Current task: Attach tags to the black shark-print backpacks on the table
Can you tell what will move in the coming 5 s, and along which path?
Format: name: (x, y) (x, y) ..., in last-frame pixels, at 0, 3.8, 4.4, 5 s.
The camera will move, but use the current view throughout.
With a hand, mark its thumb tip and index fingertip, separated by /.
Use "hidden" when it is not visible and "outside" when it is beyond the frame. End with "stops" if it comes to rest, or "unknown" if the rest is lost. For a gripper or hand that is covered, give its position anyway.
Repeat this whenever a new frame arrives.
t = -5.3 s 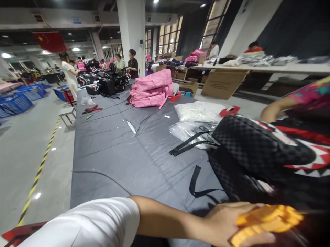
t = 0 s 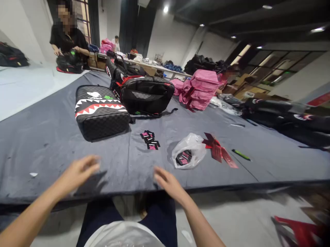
green pen with black ends: (241, 155) (147, 165) (156, 180) (180, 176)
black shark-print backpack: (101, 113) (117, 205) (120, 193) (120, 194)
right hand: (152, 177)/(148, 171) (147, 173)/(139, 169) (156, 183)/(153, 179) (168, 176)/(170, 165)

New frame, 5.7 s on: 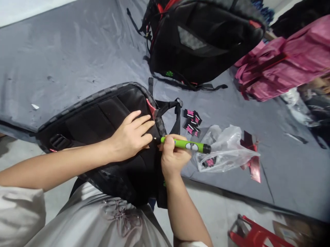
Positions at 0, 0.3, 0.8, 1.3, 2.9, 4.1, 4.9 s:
green pen with black ends: (184, 144) (181, 142) (180, 140) (178, 140) hidden (138, 125) (137, 130)
black shark-print backpack: (108, 141) (108, 136) (108, 135) (114, 146) (107, 189) (114, 164) (112, 167)
left hand: (151, 143)/(147, 139) (151, 142)/(148, 139) (151, 141)/(147, 138) (152, 142)/(146, 138) (125, 149)/(149, 131) (123, 134)/(143, 105) (124, 136)/(141, 104)

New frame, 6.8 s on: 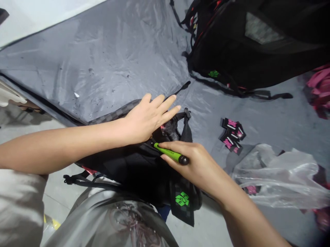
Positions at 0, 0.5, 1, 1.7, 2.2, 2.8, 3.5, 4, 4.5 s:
green pen with black ends: (169, 152) (169, 152) (157, 172) (147, 107) (138, 113) (115, 104) (120, 145) (110, 143) (112, 146)
black shark-print backpack: (134, 158) (133, 158) (134, 179) (136, 179) (138, 190) (123, 177) (128, 179) (123, 177) (121, 179)
left hand: (154, 132)/(182, 107) (152, 132)/(182, 108) (136, 132)/(168, 99) (117, 139)/(138, 90) (106, 137)/(122, 103) (99, 134)/(102, 97) (98, 130)/(103, 96) (96, 130)/(105, 95) (97, 130)/(106, 95)
right hand: (164, 153)/(156, 146) (165, 154)/(158, 147) (147, 166)/(139, 157) (131, 133)/(135, 105) (126, 138)/(127, 114) (108, 131)/(105, 105) (114, 151)/(110, 137) (110, 148)/(101, 140) (111, 149)/(104, 140)

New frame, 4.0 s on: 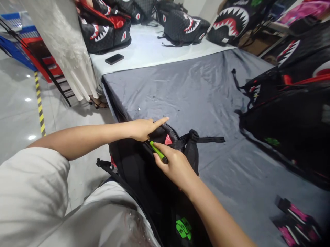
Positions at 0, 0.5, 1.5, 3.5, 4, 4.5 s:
black shark-print backpack: (155, 185) (152, 186) (152, 184) (154, 169) (149, 186) (158, 207)
left hand: (148, 137)/(169, 118) (149, 137)/(170, 118) (149, 138)/(170, 118) (173, 161)/(190, 130) (214, 231)/(210, 187) (176, 176)/(173, 152)

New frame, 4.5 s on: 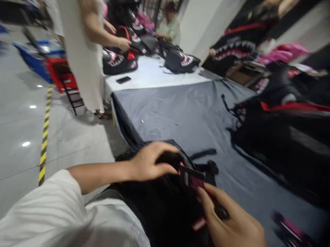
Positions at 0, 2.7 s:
black shark-print backpack: (162, 200) outside
right hand: (199, 194)/(194, 188) outside

